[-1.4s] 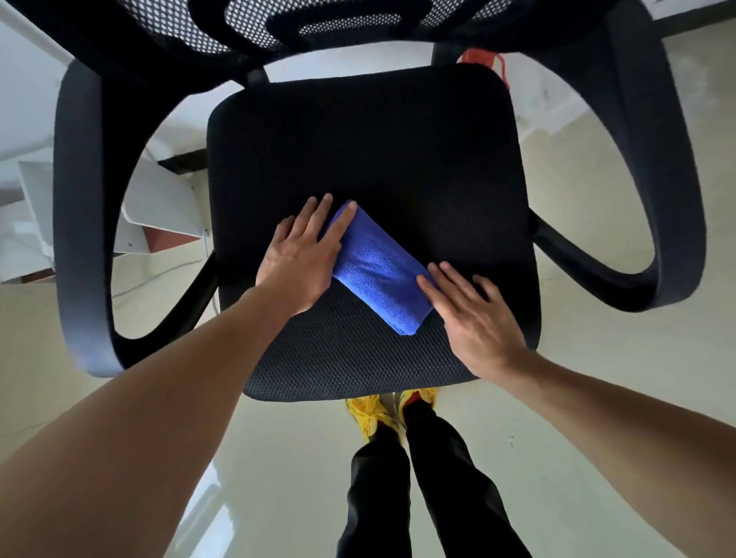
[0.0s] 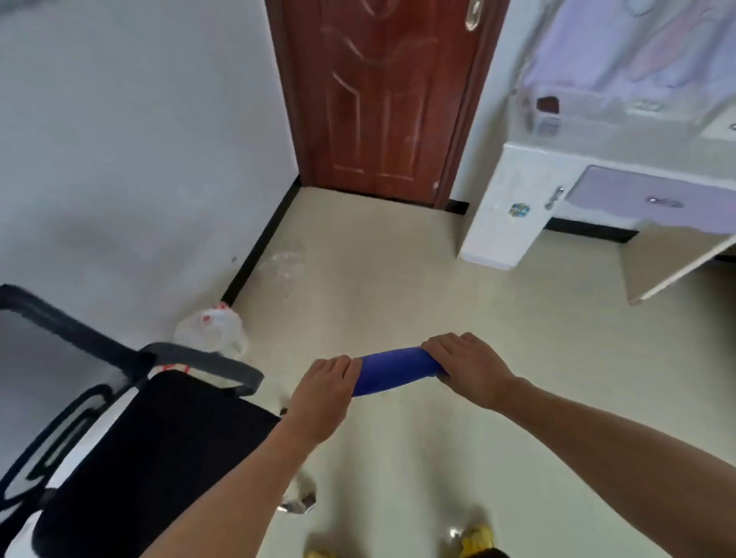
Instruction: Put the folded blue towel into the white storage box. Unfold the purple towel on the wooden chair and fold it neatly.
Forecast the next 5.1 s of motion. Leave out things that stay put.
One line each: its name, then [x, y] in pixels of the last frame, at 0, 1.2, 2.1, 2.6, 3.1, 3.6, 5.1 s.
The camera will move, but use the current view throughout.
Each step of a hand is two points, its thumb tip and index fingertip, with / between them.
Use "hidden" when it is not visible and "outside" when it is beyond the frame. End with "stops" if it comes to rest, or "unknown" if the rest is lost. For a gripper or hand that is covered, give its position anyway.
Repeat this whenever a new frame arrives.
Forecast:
blue towel: [394, 369] [663, 117] [606, 84] [582, 110] [577, 112] [573, 120] hidden
left hand: [336, 410]/[352, 376] [626, 119]/[637, 108] [597, 92]/[594, 83] [584, 115]/[575, 110] [596, 110]/[580, 117] [599, 115]/[578, 121] outside
right hand: [442, 379]/[426, 353] [696, 129]/[696, 110] [626, 74]/[617, 65] [586, 94]/[575, 93] [588, 104]/[575, 95] [578, 118]/[564, 109] outside

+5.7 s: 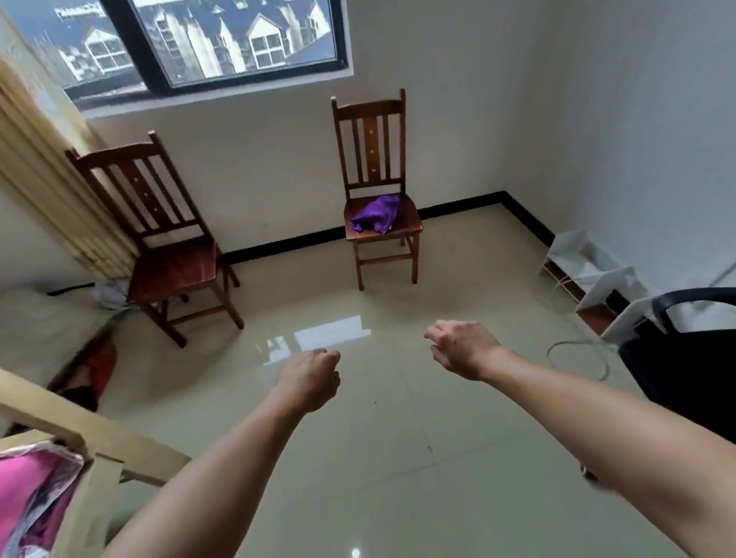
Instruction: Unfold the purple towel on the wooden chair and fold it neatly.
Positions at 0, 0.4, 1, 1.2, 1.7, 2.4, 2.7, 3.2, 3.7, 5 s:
purple towel: [377, 214] [377, 214] [377, 214] [377, 214] [377, 214] [376, 214] [376, 206] [377, 210] [379, 208] [383, 197]
left hand: [336, 365]/[332, 360] [318, 258]/[317, 259] [342, 184]/[339, 186] [348, 174]/[347, 177] [353, 187]/[351, 191] [367, 216]/[365, 216] [355, 210]/[355, 206] [352, 216]/[347, 217] [365, 213]/[365, 212] [374, 198]/[376, 200]
right hand: [431, 342]/[429, 335] [381, 242]/[382, 240] [390, 179]/[391, 179] [393, 169]/[394, 169] [389, 175]/[391, 176] [381, 207]/[386, 213] [392, 201]/[393, 204] [397, 208]/[404, 211] [398, 196]/[398, 194] [400, 185]/[393, 193]

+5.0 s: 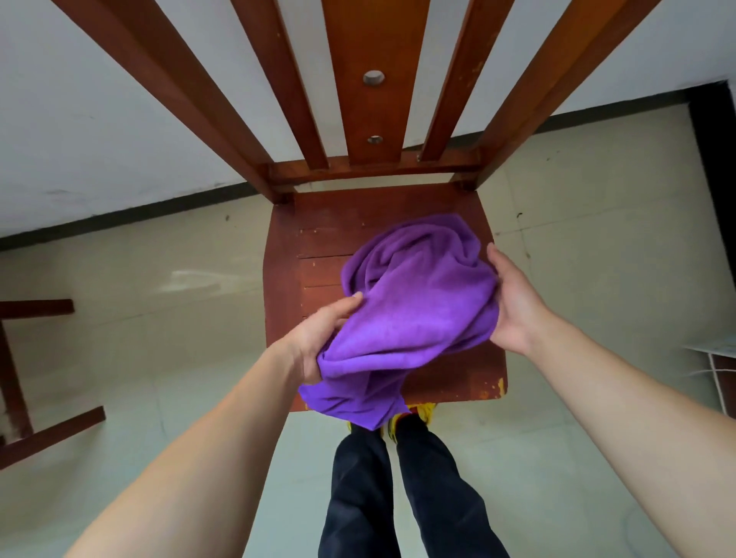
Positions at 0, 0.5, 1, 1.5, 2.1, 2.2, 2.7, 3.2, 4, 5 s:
purple towel: [408, 316] [374, 318] [398, 279] [392, 286] [420, 210] [420, 234] [398, 333] [401, 321] [399, 327] [395, 317]
left hand: [370, 307]/[378, 332] [286, 246]/[288, 252] [289, 272]/[304, 281] [255, 266]/[256, 270] [116, 207]/[85, 179] [156, 258]/[139, 238] [267, 392]/[281, 381] [307, 337]/[292, 326] [355, 365]/[342, 370] [326, 272]/[309, 262]
right hand: [482, 244]/[447, 257] [472, 274]/[472, 276] [503, 262]/[510, 271] [539, 216]/[528, 221] outside [722, 94]/[676, 167] [523, 343]/[531, 366] [480, 310]/[484, 301] [484, 341]/[483, 353] [471, 237]/[475, 232]

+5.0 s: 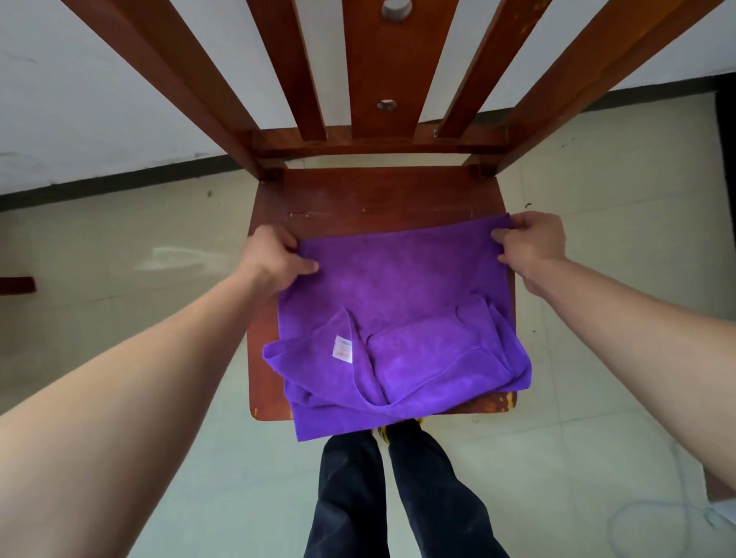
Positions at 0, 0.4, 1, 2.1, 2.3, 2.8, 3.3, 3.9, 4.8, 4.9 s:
purple towel: [397, 319] [382, 289] [383, 286] [385, 450] outside outside [389, 555] [392, 352] [384, 314] [384, 313]
left hand: [320, 265]/[300, 252] [279, 209]/[267, 197] [320, 290]/[341, 258] outside outside outside outside [220, 270]/[230, 280] [270, 187]/[269, 190] [266, 188]/[259, 193]
right hand: [489, 231]/[493, 226] [488, 207]/[493, 210] [445, 267]/[438, 260] outside outside outside outside [556, 265]/[561, 280] [498, 193]/[501, 198] [503, 195]/[516, 193]

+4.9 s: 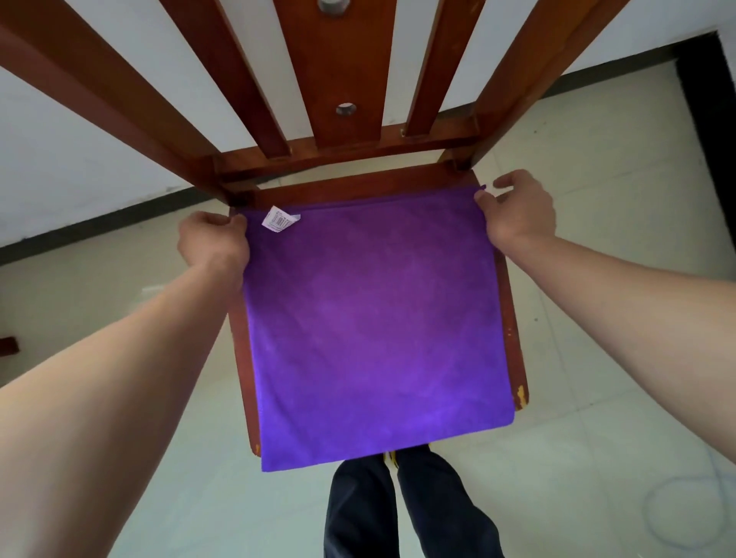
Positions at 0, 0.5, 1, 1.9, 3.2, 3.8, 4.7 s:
purple towel: [377, 326] [374, 323] [374, 319] [374, 333] [386, 501] [380, 412] [375, 385]
left hand: [236, 213]/[230, 219] [273, 362]/[274, 358] [295, 442]/[287, 445] [298, 471]/[289, 477] outside [223, 406]/[220, 424] [268, 406]/[244, 424]
right hand: [482, 187]/[495, 184] [486, 319]/[480, 322] [487, 404]/[494, 416] [487, 433]/[502, 446] outside [503, 339]/[514, 342] [474, 349]/[493, 345]

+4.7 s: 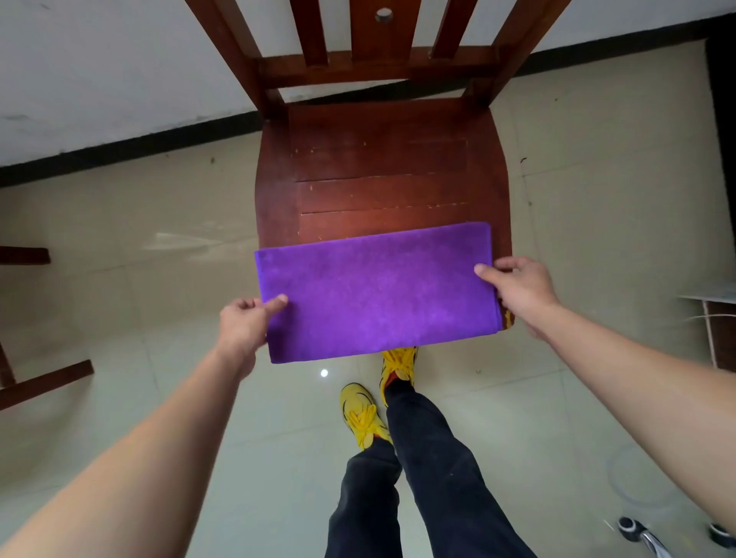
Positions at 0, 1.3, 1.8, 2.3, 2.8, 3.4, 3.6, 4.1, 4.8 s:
purple towel: [381, 292] [387, 305] [397, 232] [399, 230] [338, 229] [344, 238] [344, 238] [344, 238] [361, 232]
left hand: [287, 296]/[266, 306] [302, 285]/[291, 267] [285, 194]/[273, 174] [351, 255]/[339, 219] [253, 268]/[247, 253] [247, 243]/[248, 226] [313, 236]/[316, 206] [328, 243]/[320, 202] [327, 249]/[339, 234]
right hand: [471, 266]/[489, 267] [451, 261]/[469, 244] [482, 178]/[512, 172] [483, 220]/[494, 200] [321, 238]/[335, 210] [366, 202]/[357, 191] [366, 210]/[363, 179] [366, 254]/[380, 211] [383, 227]/[399, 214]

